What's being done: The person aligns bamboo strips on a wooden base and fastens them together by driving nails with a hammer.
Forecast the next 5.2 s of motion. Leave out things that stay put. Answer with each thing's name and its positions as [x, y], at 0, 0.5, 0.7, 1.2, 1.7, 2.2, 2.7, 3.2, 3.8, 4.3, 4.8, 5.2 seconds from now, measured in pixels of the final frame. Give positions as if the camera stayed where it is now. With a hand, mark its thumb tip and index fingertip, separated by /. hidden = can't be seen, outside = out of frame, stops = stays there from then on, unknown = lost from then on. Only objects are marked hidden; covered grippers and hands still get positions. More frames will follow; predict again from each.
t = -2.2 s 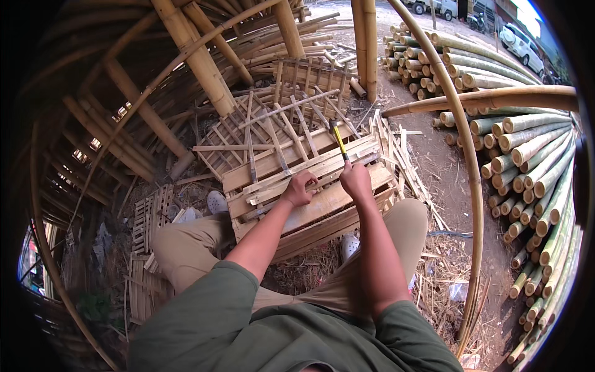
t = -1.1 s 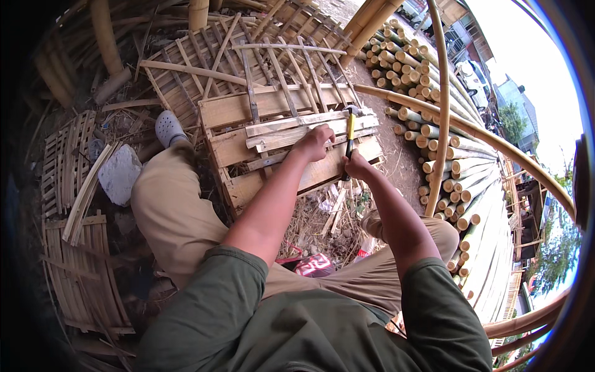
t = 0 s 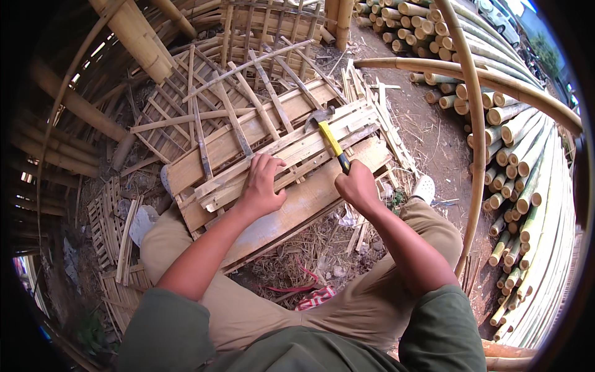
claw hammer with yellow and black handle: [331, 139] [345, 120] [340, 122] [326, 131] [301, 134] [288, 198] stops
bamboo lattice frame: [271, 132] [268, 129] [269, 129] [268, 131] [259, 128] [242, 116] [239, 122] [234, 128] [224, 131] [229, 134] [236, 143] [242, 147]
flat bamboo strip: [294, 151] [288, 144] [288, 142] [286, 145] [279, 139] [254, 119] [251, 124] [246, 130] [237, 132] [245, 139] [256, 157] [262, 162]
left hand: [282, 188]/[281, 167] [266, 180]/[269, 157] [266, 178]/[269, 155] [269, 182]/[271, 160] [268, 171]/[270, 149] [225, 147]/[225, 125] [227, 149]/[226, 129] [216, 159]/[214, 139] [214, 163]/[210, 146] [223, 173]/[219, 158] [249, 195]/[245, 178] [255, 204]/[253, 185]
right hand: [343, 175]/[351, 175] [314, 171]/[345, 162] [307, 173]/[341, 162] [309, 176]/[334, 172] [305, 167]/[319, 170] [318, 205]/[330, 194] [290, 157]/[316, 130] [264, 146]/[301, 101] [265, 147]/[286, 114] [269, 157]/[288, 124] [287, 172]/[303, 143] [294, 170]/[309, 155]

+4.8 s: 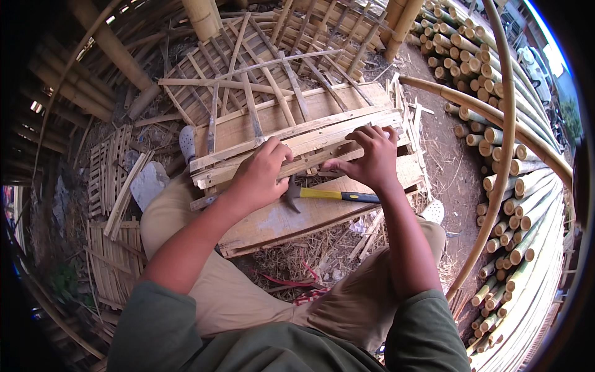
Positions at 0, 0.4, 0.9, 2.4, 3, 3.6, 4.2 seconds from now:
left hand: [284, 179]/[286, 161] [286, 189]/[290, 169] [288, 187]/[289, 168] [291, 178]/[286, 162] [290, 162]/[288, 151] [297, 156]/[295, 146] [300, 150]/[290, 136]
right hand: [329, 165]/[351, 141] [334, 165]/[352, 155] [320, 183]/[335, 172] [337, 173]/[352, 141] [335, 176]/[348, 143] [345, 144]/[341, 128] [336, 138]/[338, 128]

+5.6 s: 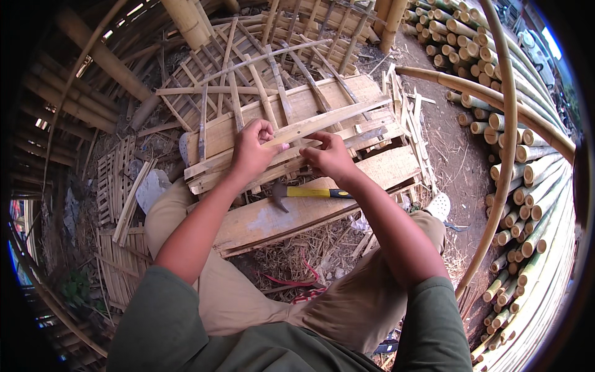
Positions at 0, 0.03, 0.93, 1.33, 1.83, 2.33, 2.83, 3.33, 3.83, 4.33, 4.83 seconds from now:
claw hammer with yellow and black handle: [311, 192] [311, 192] [311, 192] [311, 192] [311, 192] [311, 192] [317, 192] [326, 181] [329, 151] stops
left hand: [286, 146]/[271, 134] [286, 146]/[271, 134] [287, 152]/[274, 138] [286, 150]/[271, 136] [287, 145]/[274, 135] [285, 142]/[270, 127] [290, 138]/[282, 125] [287, 135]/[279, 123] [290, 135]/[281, 122] [283, 133]/[281, 124] [293, 130]/[280, 123]
right hand: [301, 152]/[300, 141] [301, 152]/[301, 141] [306, 148]/[302, 150] [333, 120]/[345, 138] [331, 130]/[343, 139] [326, 152]/[346, 155] [340, 193]/[347, 185] [344, 197]/[349, 205] [344, 170]/[355, 180] stops

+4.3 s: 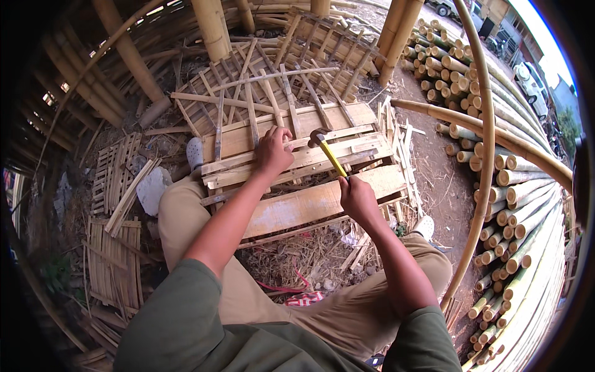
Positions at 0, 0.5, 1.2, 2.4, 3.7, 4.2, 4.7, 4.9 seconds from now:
claw hammer with yellow and black handle: [332, 158] [329, 162] [389, 145] [389, 143] [389, 150] [391, 149] [418, 148] [432, 163]
bamboo lattice frame: [284, 130] [284, 130] [286, 129] [285, 137] [281, 136] [284, 136] [304, 121] [324, 129]
flat bamboo strip: [299, 152] [299, 152] [300, 150] [297, 155] [293, 158] [297, 156] [318, 147] [335, 156]
left hand: [289, 146]/[288, 138] [300, 143]/[289, 136] [298, 166]/[307, 151] [287, 172]/[288, 165] [218, 145]/[211, 158] [217, 143]/[209, 155] [233, 129]/[219, 138] [251, 130]/[238, 137]
right hand: [340, 178]/[348, 190] [338, 180]/[345, 191] [384, 164]/[383, 178] [372, 156]/[379, 172] [367, 147]/[375, 153] [366, 147]/[381, 152] [394, 146]/[405, 153] [407, 158]/[417, 166]

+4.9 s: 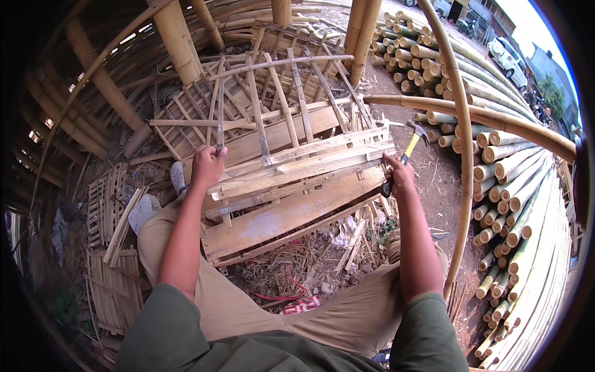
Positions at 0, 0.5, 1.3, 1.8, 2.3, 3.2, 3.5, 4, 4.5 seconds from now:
claw hammer with yellow and black handle: [407, 153] [396, 157] [391, 175] [390, 177] [391, 178] [390, 176] [391, 177] [398, 173] [382, 196]
bamboo lattice frame: [293, 138] [299, 152] stops
flat bamboo strip: [307, 162] [307, 175] stops
left hand: [226, 149]/[215, 157] [233, 155]/[223, 159] [337, 158]/[340, 158] [337, 159]/[337, 151] [317, 143]/[319, 142] [349, 176]/[348, 171] [350, 177]/[350, 172] [350, 176]/[349, 175] [350, 179]/[349, 177]
right hand: [383, 152]/[395, 159] [375, 170]/[384, 183] [371, 174]/[379, 194] [371, 172]/[376, 192] [373, 173]/[377, 193] [372, 174]/[377, 191] [372, 174]/[377, 194] [385, 175]/[388, 193] [384, 216]/[386, 226]

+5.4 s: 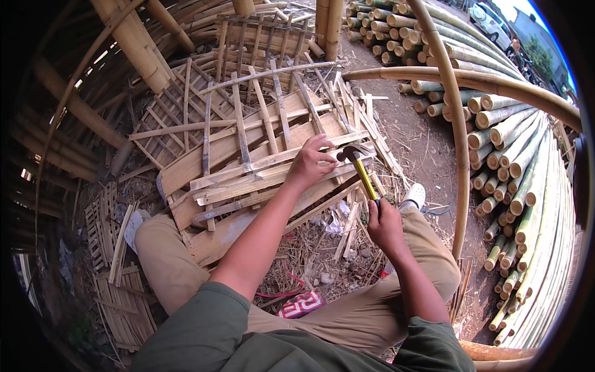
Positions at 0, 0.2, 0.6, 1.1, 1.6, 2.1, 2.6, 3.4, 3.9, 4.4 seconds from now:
claw hammer with yellow and black handle: [365, 180] [363, 180] [366, 178] [365, 178] [361, 184] [367, 179] [383, 203] [372, 204] stops
right hand: [371, 202]/[376, 211] [370, 203]/[375, 211] [371, 203]/[375, 210] [368, 203]/[372, 209] [366, 205]/[372, 211] [372, 195]/[374, 203] [387, 211]/[396, 219] [376, 213]/[384, 222] [374, 213]/[382, 224] [373, 219]/[376, 222]

